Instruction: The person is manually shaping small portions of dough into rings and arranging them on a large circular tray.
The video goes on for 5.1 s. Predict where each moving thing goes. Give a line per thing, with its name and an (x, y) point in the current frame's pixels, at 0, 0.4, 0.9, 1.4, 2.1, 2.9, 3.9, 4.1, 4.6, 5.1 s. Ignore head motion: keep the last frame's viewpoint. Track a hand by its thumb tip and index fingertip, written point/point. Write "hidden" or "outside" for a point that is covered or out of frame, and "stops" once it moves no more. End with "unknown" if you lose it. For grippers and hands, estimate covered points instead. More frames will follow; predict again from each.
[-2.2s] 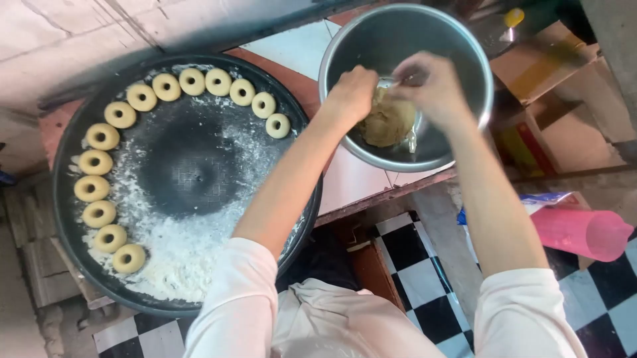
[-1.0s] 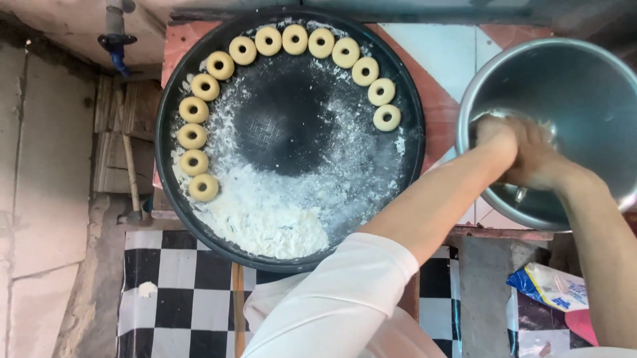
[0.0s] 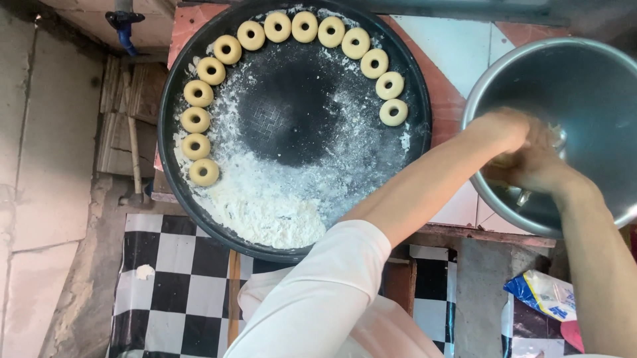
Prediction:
small piece of pale dough: hidden hidden hidden (574, 120) hidden hidden (534, 108) (524, 122) hidden hidden
left hand: (526, 147)/(529, 139) (525, 162)/(528, 151) (512, 159)/(522, 151) (553, 135)/(563, 126) (528, 138)/(536, 129) (525, 121)/(527, 115) (530, 119)/(539, 102) (508, 123)/(521, 114) (556, 120)/(528, 138) (567, 116)/(522, 140)
right hand: (487, 174)/(488, 174) (505, 182)/(502, 149) (509, 179)/(501, 156) (495, 162)/(520, 111) (494, 157)/(498, 138) (489, 124)/(489, 117) (541, 94)/(521, 109) (529, 107)/(514, 126) (520, 127)/(500, 132) (514, 127)/(512, 138)

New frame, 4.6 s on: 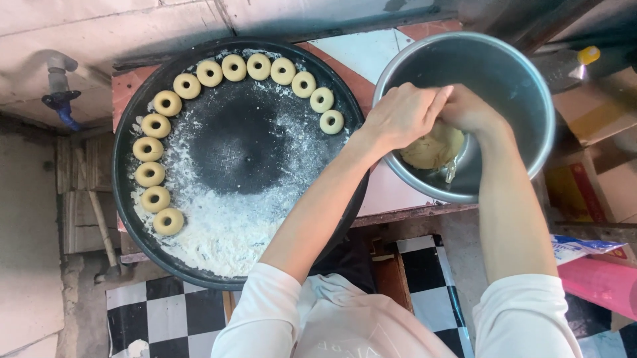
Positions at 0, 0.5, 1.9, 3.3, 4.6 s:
small piece of pale dough: hidden hidden hidden (247, 159) (245, 174)
left hand: (448, 95)/(438, 115) (452, 89)/(432, 118) (399, 95)/(414, 74) (252, 159)/(247, 136) (252, 165)/(250, 151)
right hand: (434, 108)/(420, 116) (430, 109)/(429, 119) (417, 73)/(414, 86) (381, 101)/(377, 101) (326, 148)/(316, 148)

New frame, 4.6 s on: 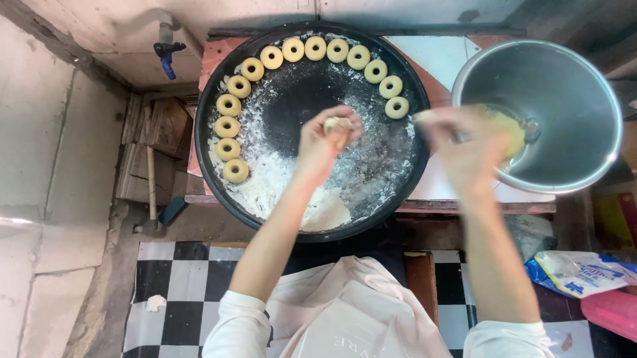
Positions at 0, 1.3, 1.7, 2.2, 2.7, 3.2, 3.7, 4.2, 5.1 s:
small piece of pale dough: (337, 127) (335, 141) (311, 138) (318, 134) (352, 125) (362, 127) (330, 125) (316, 132) (343, 134)
left hand: (347, 121)/(350, 110) (356, 129)/(361, 129) (301, 107)/(308, 123) (274, 110)/(306, 99) (295, 103)/(322, 102) (350, 126)/(344, 102) (332, 120)/(344, 113) (310, 110)/(308, 104) (284, 107)/(316, 100)
right hand: (425, 125)/(420, 120) (366, 135)/(374, 129) (482, 119)/(481, 96) (308, 146)/(306, 113) (359, 95)/(354, 130) (353, 130)/(364, 102) (381, 100)/(356, 94) (364, 103)/(348, 101) (350, 117)/(337, 129)

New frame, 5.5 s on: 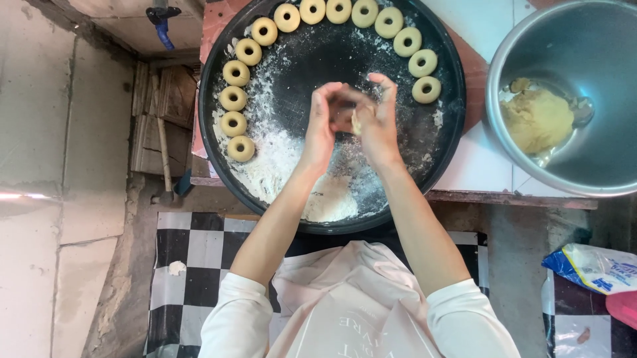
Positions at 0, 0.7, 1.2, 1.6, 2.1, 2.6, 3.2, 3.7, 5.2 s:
small piece of pale dough: (357, 122) (337, 109) (326, 115) (334, 112) (357, 120) (364, 124) (323, 114) (319, 122) (364, 111)
left hand: (314, 98)/(339, 86) (339, 103)/(348, 99) (324, 111)/(313, 92) (281, 97)/(321, 73) (308, 90)/(344, 84) (348, 110)/(355, 84) (329, 100)/(334, 99) (319, 114)/(306, 96) (366, 120)/(364, 84)
right hand: (358, 108)/(373, 73) (389, 88)/(370, 79) (358, 99)/(351, 87) (322, 121)/(324, 88) (362, 97)/(349, 109) (367, 110)/(379, 93) (361, 93)/(344, 91) (344, 110)/(336, 95) (359, 114)/(370, 82)

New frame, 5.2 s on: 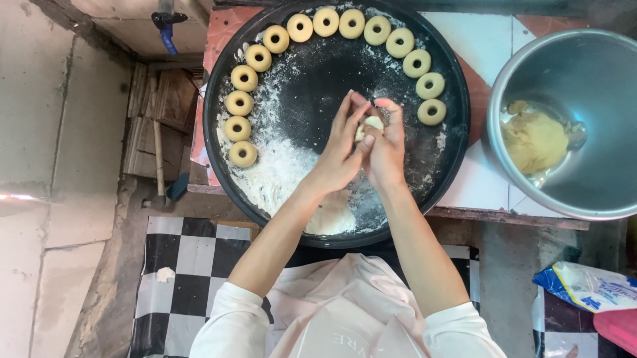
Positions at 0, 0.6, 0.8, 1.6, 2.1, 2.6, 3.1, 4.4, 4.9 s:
small piece of pale dough: (369, 128) (322, 116) (310, 131) (341, 137) (361, 141) (370, 140) (314, 120) (348, 125) (369, 130)
left hand: (371, 137)/(371, 102) (332, 116)/(332, 104) (281, 104)/(305, 135) (287, 108)/(326, 88) (330, 114)/(348, 110) (379, 154)/(380, 117) (307, 109)/(319, 107) (312, 119)/(332, 95) (319, 111)/(326, 100)
right hand: (364, 131)/(377, 100) (366, 120)/(366, 100) (360, 122)/(357, 108) (340, 136)/(327, 137) (372, 114)/(362, 122) (377, 130)/(378, 89) (377, 123)/(370, 114) (343, 132)/(347, 101) (381, 117)/(364, 112)

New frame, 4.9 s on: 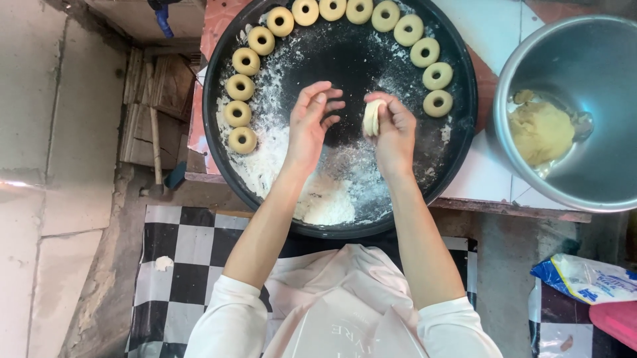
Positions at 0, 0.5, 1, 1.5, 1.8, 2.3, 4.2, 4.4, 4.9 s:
small piece of pale dough: (372, 117) (368, 120) (384, 123) (325, 112) (323, 129) (352, 165) (363, 175) (390, 160) hidden
left hand: (321, 97)/(329, 86) (345, 109)/(348, 102) (374, 130)/(374, 96) (337, 109)/(340, 101) (292, 94)/(314, 129) (369, 153)/(394, 75) (377, 127)/(376, 51) (397, 198)/(377, 98) (367, 109)/(374, 63)
right hand: (385, 104)/(367, 98) (382, 104)/(361, 115) (374, 131)/(388, 104) (373, 102)/(356, 98) (362, 107)/(345, 106) (371, 116)/(386, 67) (383, 158)/(402, 116) (430, 103)/(458, 57) (367, 133)/(367, 83)

